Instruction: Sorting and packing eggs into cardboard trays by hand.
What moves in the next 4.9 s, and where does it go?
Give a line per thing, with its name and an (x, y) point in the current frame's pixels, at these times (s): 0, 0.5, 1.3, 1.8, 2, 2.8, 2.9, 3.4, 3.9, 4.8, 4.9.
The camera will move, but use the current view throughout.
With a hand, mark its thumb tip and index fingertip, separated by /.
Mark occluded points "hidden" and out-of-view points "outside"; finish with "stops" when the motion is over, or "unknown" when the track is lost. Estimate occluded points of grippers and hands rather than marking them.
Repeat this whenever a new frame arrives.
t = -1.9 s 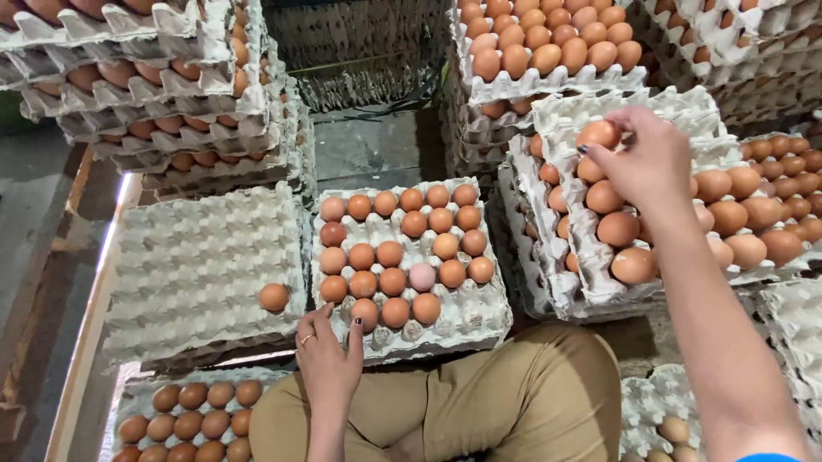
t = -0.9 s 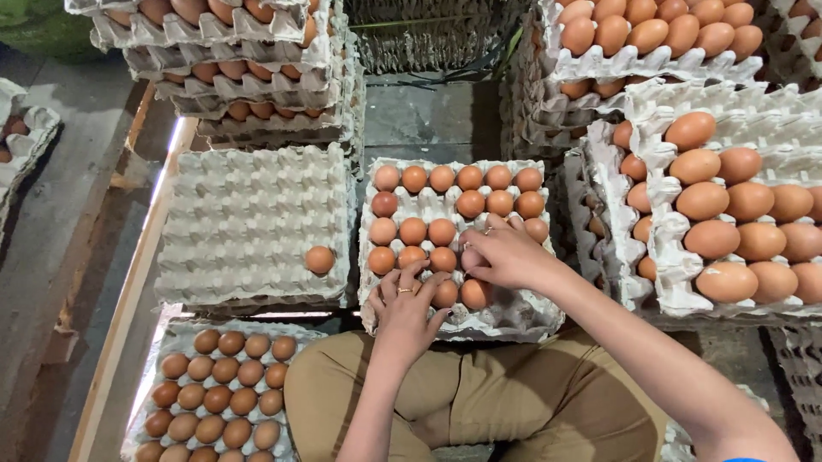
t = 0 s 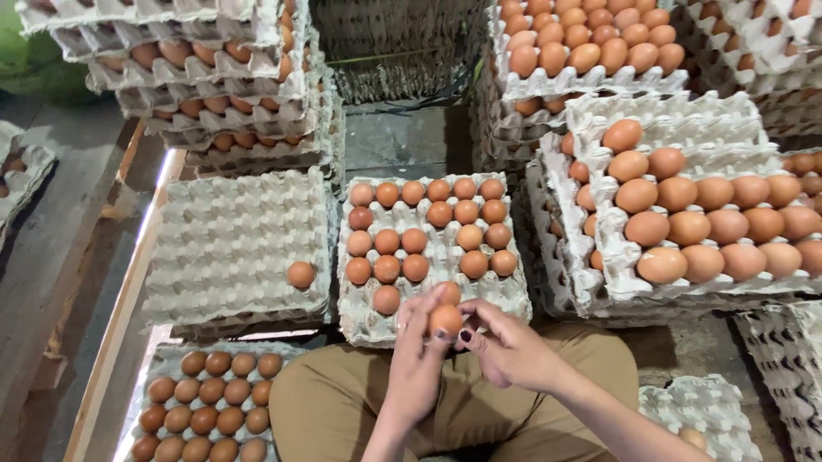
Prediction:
pale pink egg: hidden hidden hidden (705, 115) (650, 132) stops
brown egg: (444, 321) (627, 212) (689, 164) stops
brown egg: (387, 268) (387, 268) (387, 268) (387, 268) (387, 268) (387, 268) (387, 268) (387, 268) (387, 268) (425, 277) (450, 282)
left hand: (450, 332)/(446, 292) (430, 352)/(408, 305) (354, 353)/(331, 319) (360, 358)/(338, 322) (368, 343)/(350, 308) (398, 317)/(378, 288) (397, 316)/(378, 288) (394, 316)/(375, 289) stops
right hand: (467, 338)/(455, 313) (622, 235)/(641, 208) (681, 180)/(702, 153) (708, 114)/(705, 94) (656, 146)/(650, 115) (630, 139)/(627, 110) (552, 196)/(542, 159) (439, 224)/(433, 205) (388, 256)/(390, 231) (444, 294)/(427, 254) (471, 306)/(459, 262)

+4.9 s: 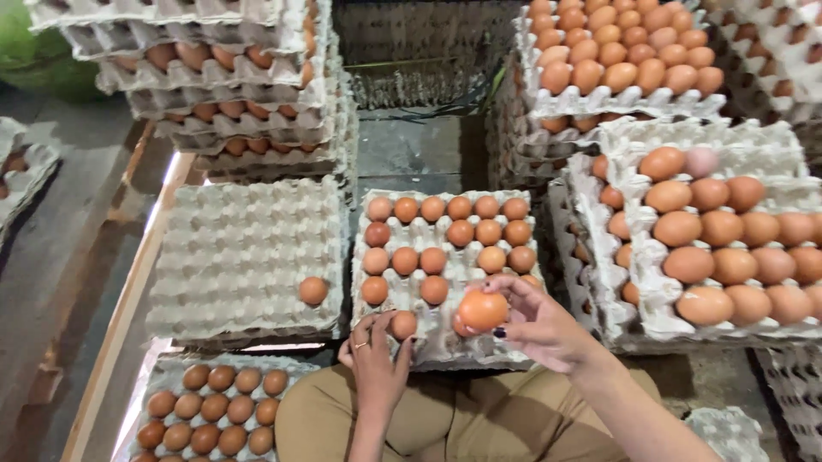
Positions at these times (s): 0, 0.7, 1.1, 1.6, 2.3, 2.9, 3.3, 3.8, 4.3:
brown egg: (482, 309) (805, 191) (778, 196) stops
brown egg: (495, 290) (495, 290) (495, 290) (495, 290) (507, 293) (788, 248) outside (814, 202) hidden
left hand: (412, 342)/(393, 312) (400, 343)/(380, 316) (402, 344)/(382, 317) (410, 344)/(391, 317) (408, 343)/(390, 314) (403, 345)/(382, 316) (397, 343)/(377, 321) (398, 345)/(378, 317) (404, 345)/(386, 313)
right hand: (505, 338)/(493, 289) (805, 206)/(819, 175) (782, 213)/(791, 182) (692, 244)/(690, 188) (517, 319)/(515, 275) (818, 269)/(816, 220) outside (816, 220)/(821, 195) (802, 225)/outside

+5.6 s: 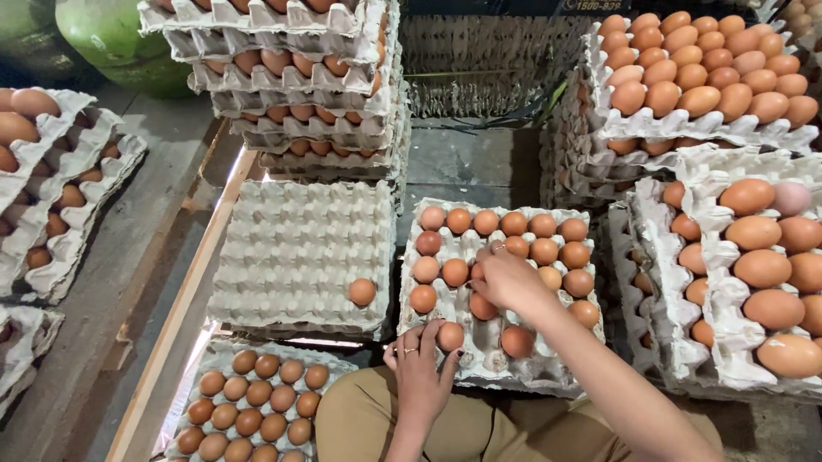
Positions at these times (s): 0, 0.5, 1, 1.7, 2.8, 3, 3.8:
brown egg: (480, 271) (517, 277) (795, 244) (737, 161) (726, 163) stops
brown egg: (515, 248) (515, 248) (515, 248) (515, 248) (508, 250) (515, 257) outside
right hand: (479, 284)/(484, 270) (537, 288)/(520, 256) outside (733, 171)/(745, 160) (523, 265)/(516, 240) (519, 283)/(515, 241) (819, 197)/outside

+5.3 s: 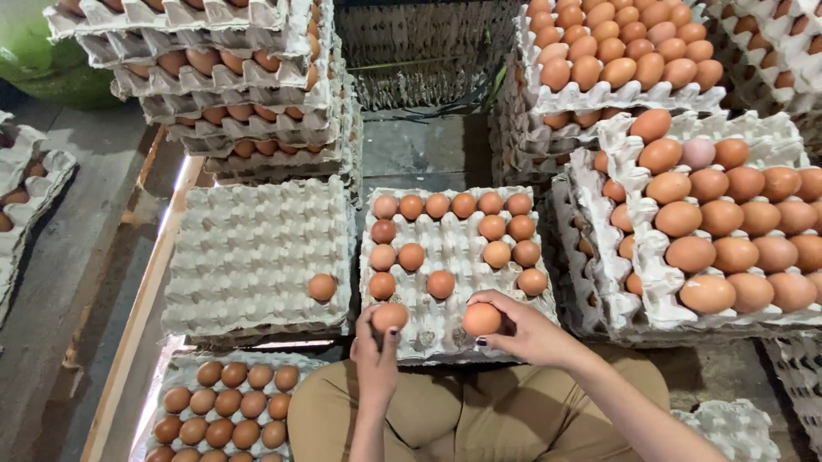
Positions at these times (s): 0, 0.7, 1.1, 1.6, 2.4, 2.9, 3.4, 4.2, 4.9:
brown egg: (482, 320) (790, 289) outside (749, 160) (766, 157) stops
brown egg: (389, 317) (415, 338) (413, 333) (413, 337) (395, 345) (376, 359) (388, 364) (373, 376) (381, 373)
brown egg: (492, 227) (492, 227) (492, 227) (492, 227) (489, 223) (488, 220) (484, 268) (564, 300) (657, 336)
brown egg: (411, 257) (411, 257) (411, 257) (411, 257) (411, 257) (411, 257) (411, 257) (412, 257) (612, 285)
left hand: (394, 331)/(380, 307) (396, 335)/(408, 325) (399, 328)/(408, 317) (403, 335)/(407, 323) (384, 341)/(382, 327) (369, 356)/(368, 343) (378, 357)/(375, 345) (359, 360)/(366, 357) (367, 359)/(367, 351)
right hand: (489, 343)/(472, 307) outside/(794, 261) outside (737, 171)/(748, 147) (480, 248)/(489, 238) (484, 228)/(494, 218) (510, 265)/(487, 248) (423, 271)/(426, 259) (632, 304)/(608, 258)

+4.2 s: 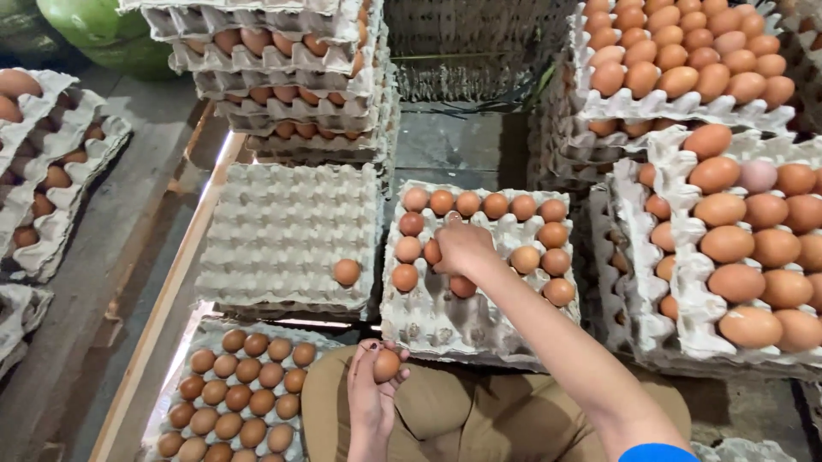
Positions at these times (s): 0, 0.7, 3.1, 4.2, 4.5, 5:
brown egg: (385, 366) (391, 365) (406, 360) (361, 381) (339, 382) (339, 380)
brown egg: (581, 307) (676, 355) hidden outside stops
brown egg: (434, 252) (645, 297) hidden hidden hidden hidden
left hand: (372, 348)/(380, 346) (380, 349)/(380, 341) (395, 347)/(400, 345) (340, 374)/(360, 358) (324, 372)/(340, 360) (324, 367)/(339, 359)
right hand: (444, 267)/(448, 255) (663, 319)/(641, 270) (815, 149)/outside (519, 266)/(515, 241) (450, 233)/(434, 211) (436, 220)/(430, 199)

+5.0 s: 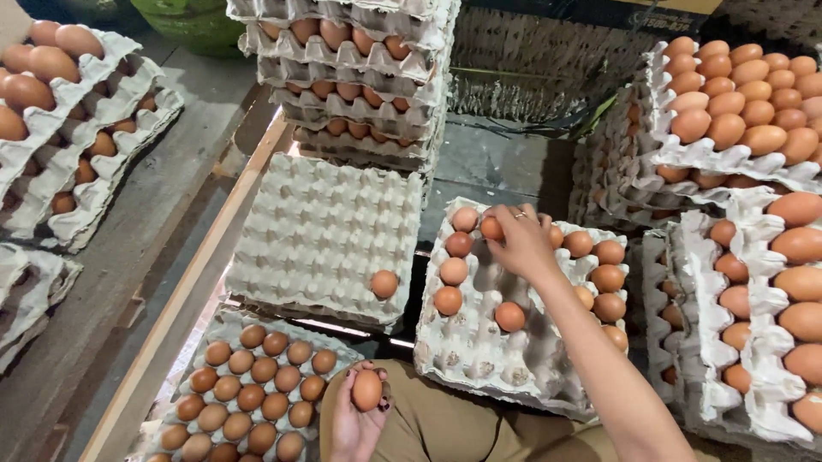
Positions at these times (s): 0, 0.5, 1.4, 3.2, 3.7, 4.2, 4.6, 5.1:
brown egg: (366, 389) (366, 391) (399, 382) hidden (380, 382) (441, 382) (429, 405) hidden
brown egg: (492, 227) (610, 320) hidden outside outside outside stops
light tan egg: (582, 299) (579, 299) (575, 299) outside stops
left hand: (352, 373)/(368, 368) (352, 373)/(368, 367) (397, 375)/(398, 358) unknown
right hand: (492, 242)/(490, 219) (621, 289)/(615, 297) (583, 297)/(585, 297) outside outside (781, 280)/(794, 261) (615, 343)/(637, 316) (603, 362)/(642, 335)

